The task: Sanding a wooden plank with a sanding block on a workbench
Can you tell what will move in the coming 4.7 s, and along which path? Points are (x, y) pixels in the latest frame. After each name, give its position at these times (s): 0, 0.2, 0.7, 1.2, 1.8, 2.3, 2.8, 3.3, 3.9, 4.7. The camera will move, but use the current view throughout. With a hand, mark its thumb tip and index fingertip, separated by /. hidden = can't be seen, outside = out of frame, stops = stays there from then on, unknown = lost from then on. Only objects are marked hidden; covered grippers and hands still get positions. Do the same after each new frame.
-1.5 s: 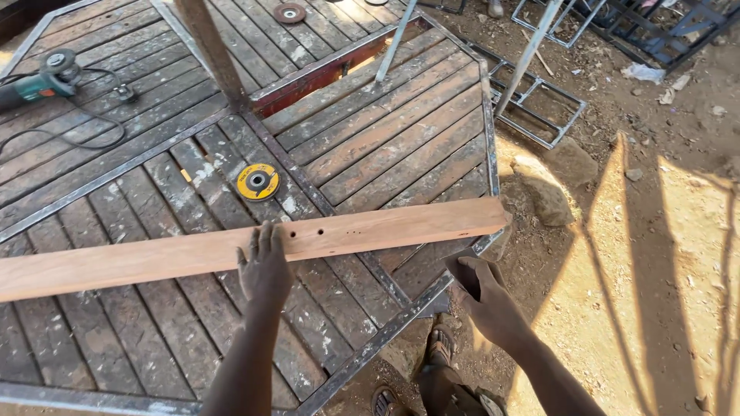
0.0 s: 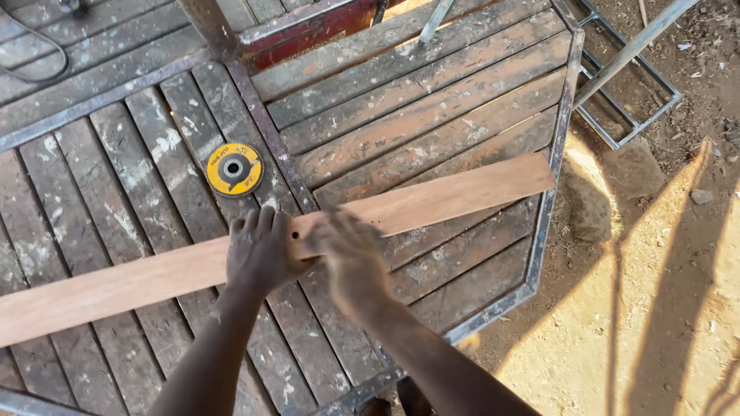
long light wooden plank: (83, 297) (78, 304) (65, 331) (29, 339) (30, 323) (54, 308) (83, 356) (74, 365) (79, 369) (65, 377)
dark sandpaper sanding block: (335, 228) (401, 204) (343, 249) (516, 173) (275, 255) (378, 304) (337, 364) (332, 274) (395, 266) (297, 325)
left hand: (309, 262)/(284, 228) (313, 264)/(286, 225) (322, 264)/(281, 219) (260, 311)/(223, 272) (125, 326)/(116, 273) (137, 294)/(134, 260) (196, 355)/(179, 299) (200, 350)/(172, 303) (200, 364)/(176, 309) (192, 352)/(170, 316)
right hand: (332, 253)/(311, 228) (418, 227)/(394, 210) (356, 283)/(331, 259) (526, 199)/(510, 172) (297, 285)/(267, 262) (382, 313)/(402, 294) (331, 376)/(345, 353) (326, 295)/(331, 264) (381, 285)/(402, 259) (298, 351)/(287, 322)

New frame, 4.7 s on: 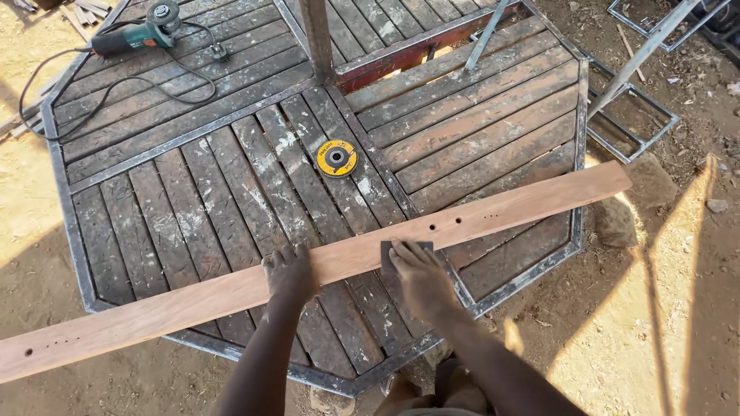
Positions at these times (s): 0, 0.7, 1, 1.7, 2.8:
dark sandpaper sanding block: (401, 255) (457, 244) (414, 257) (449, 212) (494, 174)
left hand: (318, 283)/(302, 254) (339, 290)/(311, 249) (342, 290)/(311, 248) (332, 286)/(311, 249) (332, 287)/(310, 245)
right hand: (404, 274)/(393, 255) (460, 259)/(456, 234) (422, 271)/(409, 255) (451, 232)/(441, 207) (496, 182)/(510, 174)

